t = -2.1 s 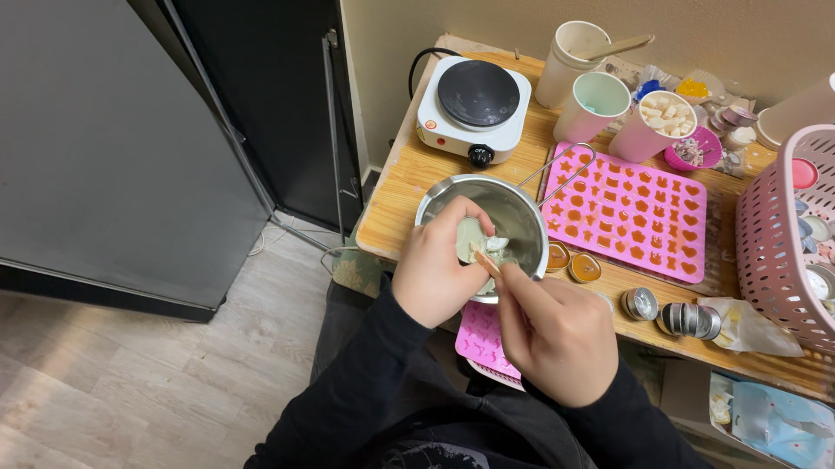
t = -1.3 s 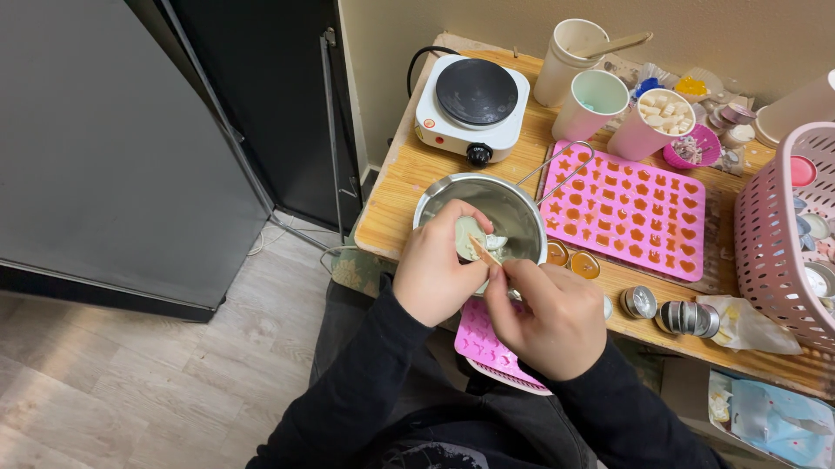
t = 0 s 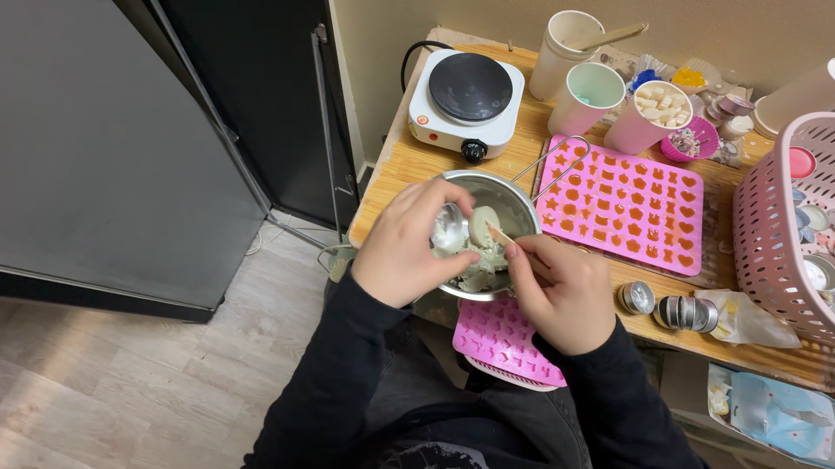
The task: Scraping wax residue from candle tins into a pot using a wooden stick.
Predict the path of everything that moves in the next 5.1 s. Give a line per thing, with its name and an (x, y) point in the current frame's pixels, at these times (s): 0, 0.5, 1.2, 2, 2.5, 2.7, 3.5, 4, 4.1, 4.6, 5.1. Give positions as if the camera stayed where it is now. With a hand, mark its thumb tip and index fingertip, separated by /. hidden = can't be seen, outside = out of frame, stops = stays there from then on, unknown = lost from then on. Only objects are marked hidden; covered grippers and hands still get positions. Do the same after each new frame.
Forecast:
wooden stick: (502, 237) (495, 246) (507, 236) (533, 231) (508, 251) (502, 249) (506, 256) (507, 253) (499, 260) (503, 259) (510, 252)
small metal candle tin: (447, 229) (452, 236) (438, 237) (443, 238) (468, 245) (474, 249) (478, 261) stops
left hand: (474, 256)/(461, 210) (481, 256)/(470, 222) (481, 257)/(453, 227) (474, 262)/(456, 227) (511, 270)/(489, 238) (513, 270)/(493, 241) (486, 276)/(491, 249) (490, 273)/(495, 245) (489, 272)/(492, 244) (484, 268)/(490, 243) (486, 264)/(490, 240)
right hand: (511, 252)/(514, 250) (511, 261)/(510, 256) (537, 259)/(533, 235) (562, 254)/(560, 231) (542, 276)/(544, 252) (531, 275)/(535, 256) (572, 283)/(544, 255) (560, 273)/(545, 250) (554, 280)/(535, 259) (563, 283)/(540, 258) (564, 275)/(546, 254)

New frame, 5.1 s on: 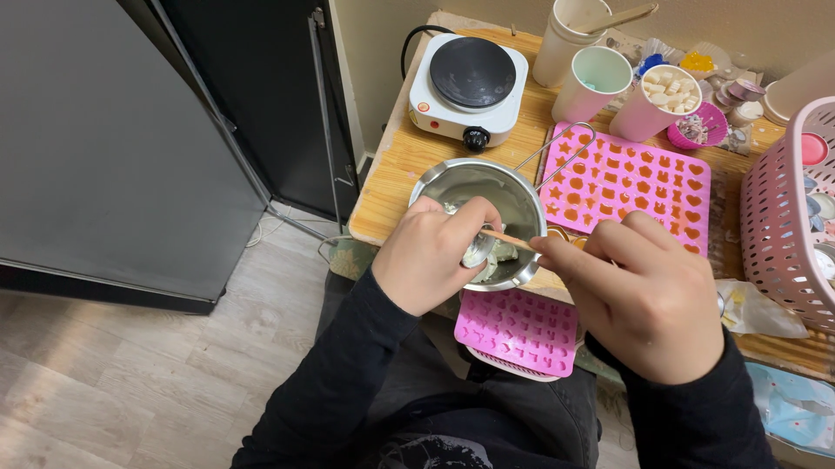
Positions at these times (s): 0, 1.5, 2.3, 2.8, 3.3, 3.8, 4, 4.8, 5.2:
wooden stick: (509, 240) (498, 221) (497, 225) (499, 223) (457, 230) (474, 231) (489, 226) (670, 264) (714, 304)
small metal candle tin: (478, 248) hidden hidden hidden (440, 208) (436, 212) (431, 218) (631, 321) (659, 301)
left hand: (485, 252)/(489, 228) (481, 214)/(481, 197) (473, 205)/(480, 191) (457, 198)/(479, 186) (451, 221)/(453, 190) (453, 228)/(453, 196) (453, 232)/(449, 201) (656, 360)/(643, 295) (667, 327)/(665, 276)
right hand: (564, 263)/(546, 241) (538, 241)/(515, 219) (542, 236)/(523, 225) (545, 240)/(523, 219) (495, 262)/(466, 230) (519, 261)/(493, 227) (536, 255)/(510, 225) (701, 297)/(678, 295) (741, 338)/(715, 334)

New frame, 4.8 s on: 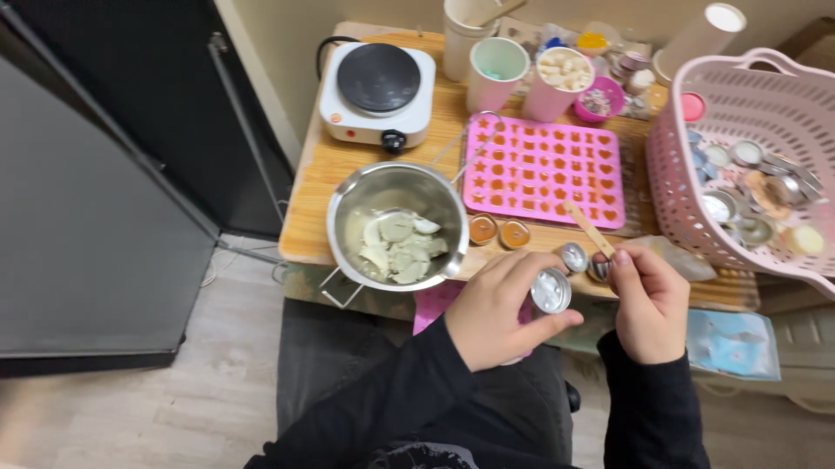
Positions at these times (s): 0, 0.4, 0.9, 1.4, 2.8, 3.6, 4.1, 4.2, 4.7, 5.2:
wooden stick: (590, 231) (636, 260) (630, 260) (622, 260) (480, 224) (456, 219) (456, 233) (459, 234) (437, 264) (434, 271)
small metal candle tin: (549, 290) (588, 266) (578, 260) stops
small metal candle tin: hidden hidden (537, 273) (527, 275) (402, 264) (407, 255) (407, 248) (405, 250) (392, 248) (399, 246)
left hand: (576, 323)/(558, 265) (598, 289)/(589, 242) (569, 299)/(539, 246) (540, 290)/(516, 262) (462, 283)/(420, 200) (427, 291)/(421, 221) (431, 274)/(426, 213) (433, 278)/(425, 231) (417, 257)/(406, 229) (417, 256)/(407, 228)
right hand: (620, 256)/(602, 257) (662, 287)/(642, 288) (655, 288)/(634, 287) (648, 287)/(627, 287) (495, 264)/(481, 280) (472, 254)/(462, 273) (473, 263)/(461, 281) (476, 260)/(462, 277) (473, 284)/(466, 266) (469, 294)/(463, 274)

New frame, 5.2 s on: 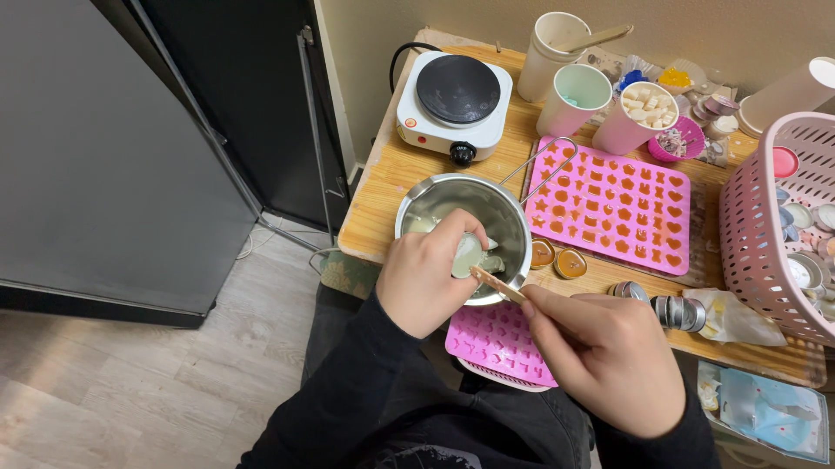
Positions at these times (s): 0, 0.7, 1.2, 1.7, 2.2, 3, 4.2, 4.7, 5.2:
wooden stick: (498, 285) (490, 280) (483, 273) (480, 268) (491, 265) (487, 273) (475, 262) (472, 261) (467, 256)
left hand: (480, 268)/(477, 239) (477, 271)/(474, 245) (476, 268)/(470, 242) (477, 271)/(471, 244) (470, 264)/(468, 234) (461, 260)/(467, 236) (466, 264)/(468, 241) (474, 263)/(469, 238) (476, 260)/(466, 234)
right hand: (533, 315)/(528, 293) (518, 307)/(514, 287) (507, 299)/(504, 280) (502, 296)/(501, 277) (527, 295)/(519, 270) (519, 296)/(509, 281) (508, 301)/(488, 269) (487, 293)/(484, 270) (477, 279)/(487, 278)

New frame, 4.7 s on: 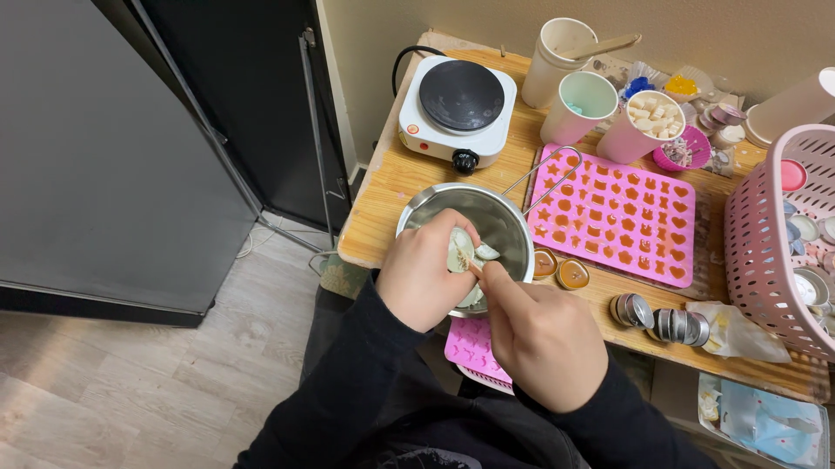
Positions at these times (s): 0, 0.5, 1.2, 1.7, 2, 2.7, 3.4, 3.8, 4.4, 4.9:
wooden stick: (472, 266) (468, 260) (467, 251) (482, 257) (513, 239) (486, 251) (506, 247) (495, 241) (507, 238) (515, 240)
small metal candle tin: (458, 250) (456, 247) (457, 244) (462, 251) (451, 248) (447, 241) (424, 233) stops
left hand: (475, 267)/(470, 242) (476, 264)/(467, 238) (473, 258)/(467, 235) (479, 280)/(472, 251) (464, 275)/(468, 246) (479, 269)/(464, 228) (463, 260)/(440, 224) (483, 265)/(454, 226) (482, 268)/(458, 228) (479, 267)/(449, 226)
right hand: (487, 298)/(484, 276) (478, 284)/(488, 284) (474, 270)/(489, 280) (492, 273)/(491, 263) (524, 252)/(521, 244) (494, 267)/(498, 257) (531, 268)/(528, 261) (519, 270)/(510, 240) (528, 265)/(528, 236) (538, 268)/(532, 241)

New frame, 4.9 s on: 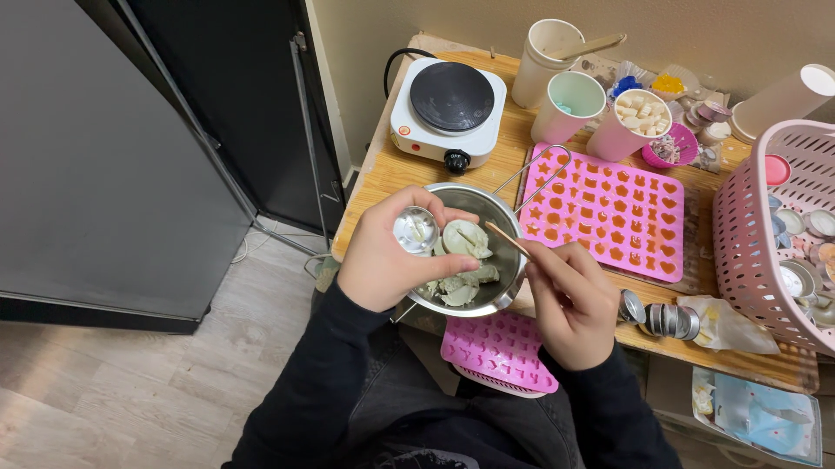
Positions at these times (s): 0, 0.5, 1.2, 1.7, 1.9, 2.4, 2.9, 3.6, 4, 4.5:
wooden stick: (509, 240) (518, 249) (487, 258) (476, 262) (481, 249) (487, 254) (477, 265) (476, 265) (483, 261) (476, 266)
small metal candle tin: (414, 231) (420, 243) (452, 252) (453, 255) (457, 255) stops
left hand: (473, 268)/(443, 227) (469, 283)/(440, 239) (485, 282)/(472, 242) (484, 282)/(469, 253) (489, 284)/(475, 256) (479, 278)/(475, 248) (471, 271)/(470, 246) (468, 271)/(467, 244) stops
right hand: (532, 267)/(526, 240) (556, 273)/(537, 243) (529, 280)/(522, 254) (522, 284)/(512, 261) (521, 273)/(516, 253) (534, 277)/(522, 256) (538, 286)/(513, 266) (538, 285)/(512, 265) (540, 281)/(519, 261) (534, 282)/(512, 264)

